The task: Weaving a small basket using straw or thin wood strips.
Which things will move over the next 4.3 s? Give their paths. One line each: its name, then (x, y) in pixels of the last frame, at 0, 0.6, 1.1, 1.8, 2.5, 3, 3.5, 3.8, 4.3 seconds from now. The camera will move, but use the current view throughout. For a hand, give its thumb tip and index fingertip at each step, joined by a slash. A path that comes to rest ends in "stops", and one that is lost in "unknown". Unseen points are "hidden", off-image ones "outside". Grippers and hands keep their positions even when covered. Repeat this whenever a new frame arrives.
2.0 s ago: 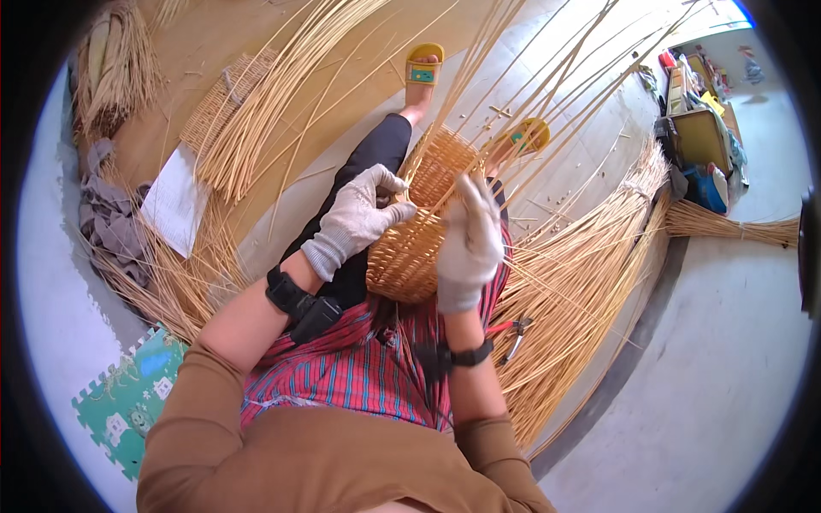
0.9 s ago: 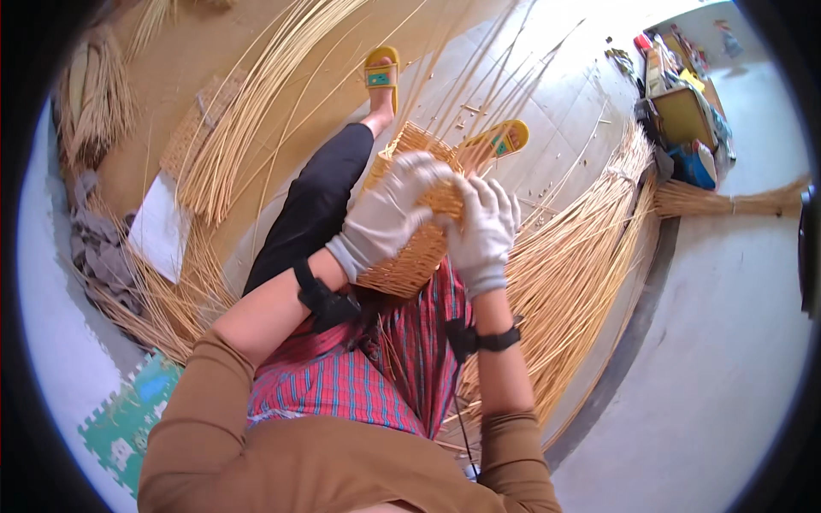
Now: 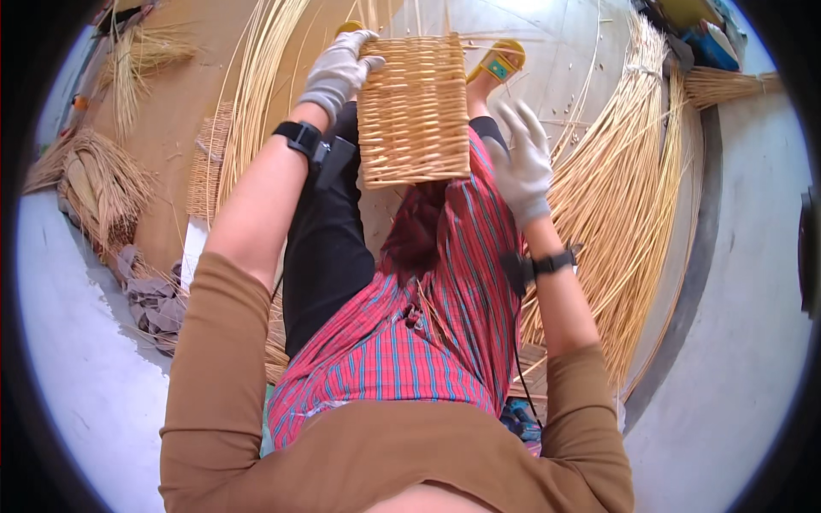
small woven basket: (413, 110) (391, 101) (395, 95) (425, 124) (413, 172) (410, 171) (419, 164) stops
small black-handled mallet: hidden hidden (467, 306) (470, 327) (477, 374) hidden (617, 135) hidden (496, 130)
left hand: (380, 62)/(373, 36) (352, 53)/(347, 33) (371, 37)/(371, 19) (390, 76)/(392, 48) (374, 142)/(359, 110) (384, 154)/(368, 125) (397, 149)/(380, 124) stops
right hand: (491, 141)/(505, 106) (481, 294)/(479, 288) (462, 343)/(461, 340) (463, 318)/(466, 317) (488, 369)/(489, 350) (784, 157)/(757, 127) (635, 144)/(638, 124) (626, 135)/(623, 123) (623, 141)/(599, 133)

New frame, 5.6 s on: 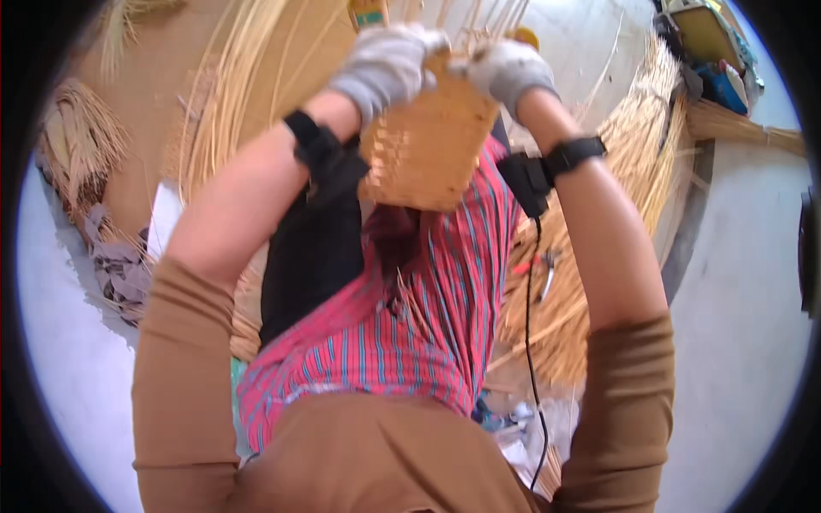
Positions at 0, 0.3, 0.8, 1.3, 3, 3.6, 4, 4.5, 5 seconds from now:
small woven basket: (426, 139) (429, 146) (426, 148) (409, 124) (431, 138) (423, 139) (431, 109) (429, 105) (430, 133)
small blue and white tape measure: hidden hidden hidden hidden (456, 239) (435, 238) (424, 232) (418, 238) (427, 265)
left hand: (432, 74)/(443, 47) (440, 78)/(442, 62) (444, 62)/(438, 53) (413, 62)/(412, 41) (435, 236)/(438, 219) (399, 79)/(388, 56) (403, 65)/(399, 22) (405, 59)/(398, 19) (395, 94)/(392, 45)
right hand: (447, 76)/(479, 72) (463, 81)/(481, 72) (457, 74)/(475, 71) (515, 195)/(520, 183) (459, 234)/(462, 210) (432, 199)/(420, 226) (422, 187)/(411, 213) (415, 199)/(411, 221) (437, 227)/(423, 236)

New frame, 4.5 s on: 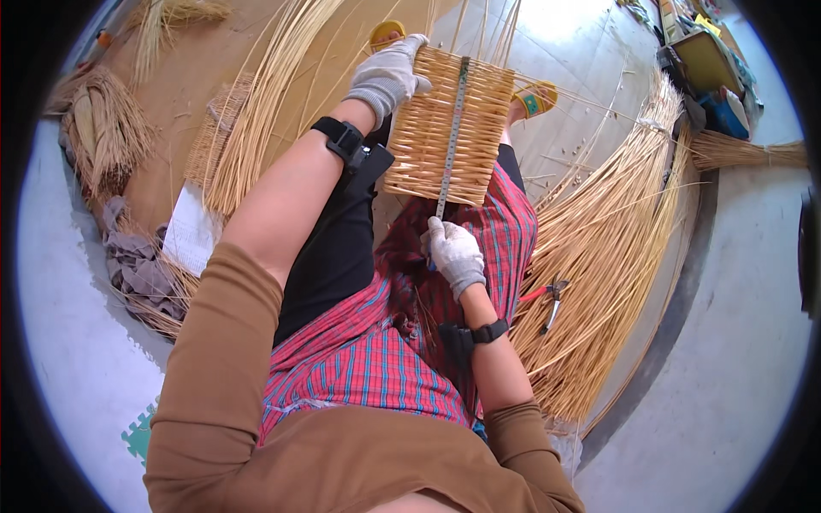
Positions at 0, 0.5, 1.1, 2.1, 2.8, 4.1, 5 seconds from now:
small woven basket: (448, 128) (448, 153) (430, 180) (368, 199) stops
small blue and white tape measure: (432, 256) (440, 281) hidden hidden hidden hidden (454, 378)
left hand: (427, 84)/(422, 46) (418, 115)/(417, 69) (399, 185)/(390, 136) (303, 315)/(304, 310) (265, 364)/(267, 363) (283, 342)/(277, 337) (239, 341)/(235, 338)
right hand: (432, 218)/(426, 241) (451, 243)/(438, 253) (441, 377)/(441, 358) (405, 337)/(392, 318) (400, 339)/(391, 320) (399, 345)/(387, 323) (141, 426)/(168, 435)

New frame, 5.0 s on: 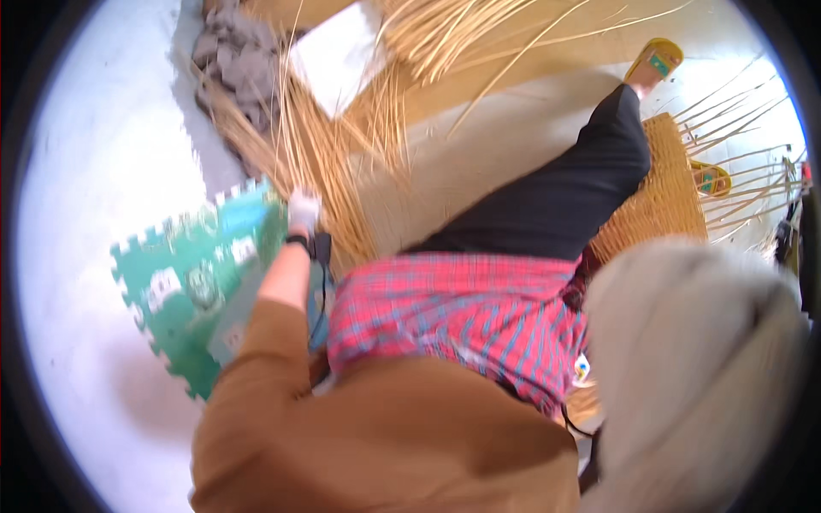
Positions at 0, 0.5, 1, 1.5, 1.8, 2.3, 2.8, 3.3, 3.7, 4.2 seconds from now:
small woven basket: (658, 192) (658, 192) (658, 192) (658, 192) (658, 192) (658, 192) (685, 210) (682, 211) stops
single straw strand: hidden hidden hidden (312, 183) (371, 124) (717, 214) (733, 162) (719, 136) (737, 233) (715, 267)
left hand: (320, 192)/(317, 186) (354, 203)/(354, 183) (357, 178)/(350, 171) (316, 167)/(310, 162) (357, 23)/(358, 8) (712, 95)/(718, 80) (670, 188)/(678, 163) (673, 183)/(693, 161) (676, 190)/(693, 178) (675, 186)/(688, 168)
right hand: (650, 493)/(631, 477) (673, 477)/(655, 462) (609, 277)/(615, 326) (640, 245)/(625, 287) (567, 230)/(556, 206) (684, 202)/(680, 195) (695, 176)/(696, 175) (692, 165)/(686, 169) (693, 189)/(681, 183) (687, 183)/(680, 177)

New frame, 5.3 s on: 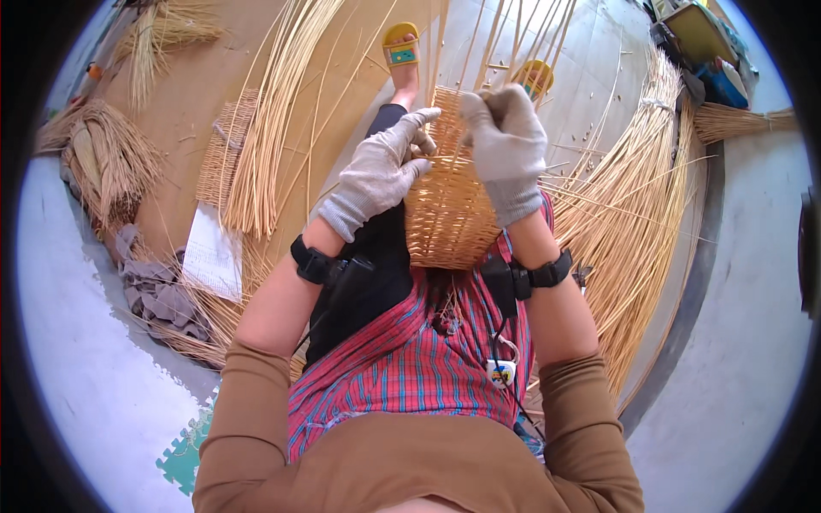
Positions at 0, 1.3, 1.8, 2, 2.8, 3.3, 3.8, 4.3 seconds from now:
small woven basket: (452, 192) (474, 194) (459, 182) (462, 159) (472, 162) (472, 134) (466, 125) (466, 129)
small blue and white tape measure: (500, 373) (500, 373) (500, 373) (504, 353) (519, 251) (451, 260) (453, 257) (484, 261)
single straw strand: (564, 190) (581, 198) hidden hidden hidden hidden hidden hidden
left hand: (425, 163)/(436, 115) (465, 177)/(482, 150) (469, 153)/(504, 139) (484, 127)/(506, 105) (444, 142)/(436, 125) (446, 92)/(443, 48) (444, 86)/(442, 41) (440, 95)/(437, 51)
right hand: (467, 101)/(478, 113) (595, 205)/(590, 194) (521, 334)/(513, 302) (495, 383)/(481, 364) (509, 242)/(508, 241) (454, 223)/(440, 237) (457, 223)/(445, 229) (486, 224)/(475, 228)

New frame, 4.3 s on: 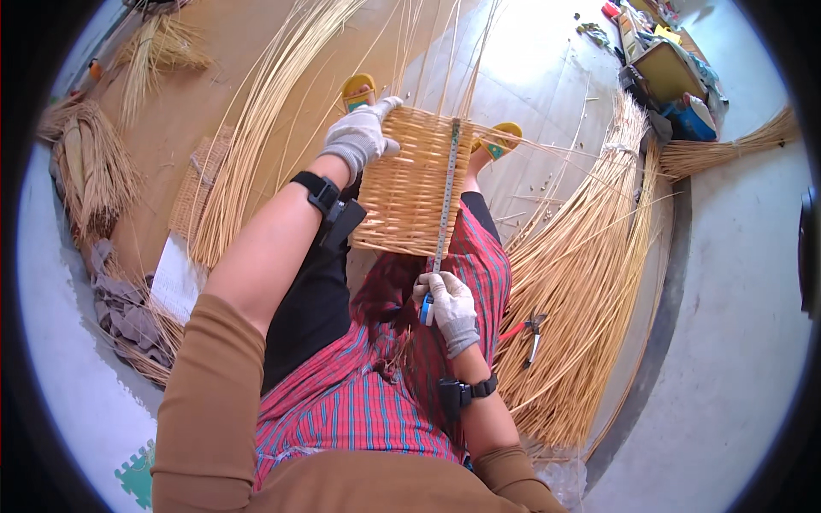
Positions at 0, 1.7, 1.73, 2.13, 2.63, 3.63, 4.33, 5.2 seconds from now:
small woven basket: (413, 182) (411, 179) (411, 179) (413, 178) (408, 227) (403, 236) (396, 233) (391, 229)
small blue and white tape measure: (427, 309) (424, 301) (422, 299) (420, 296) (458, 340) (450, 366) hidden hidden
left hand: (390, 149)/(392, 105) (389, 141)/(389, 96) (389, 141)/(389, 95) (389, 140)/(387, 95) (364, 211)/(368, 157) (373, 232)/(358, 182) (370, 215)/(364, 193) (383, 294)/(392, 276)
right hand: (430, 274)/(420, 278) (439, 271)/(435, 277) (439, 269)/(437, 275) (436, 267)/(441, 273) (485, 305)/(464, 307) (459, 334)/(443, 338) (391, 253)/(405, 210) (367, 300)/(400, 229)

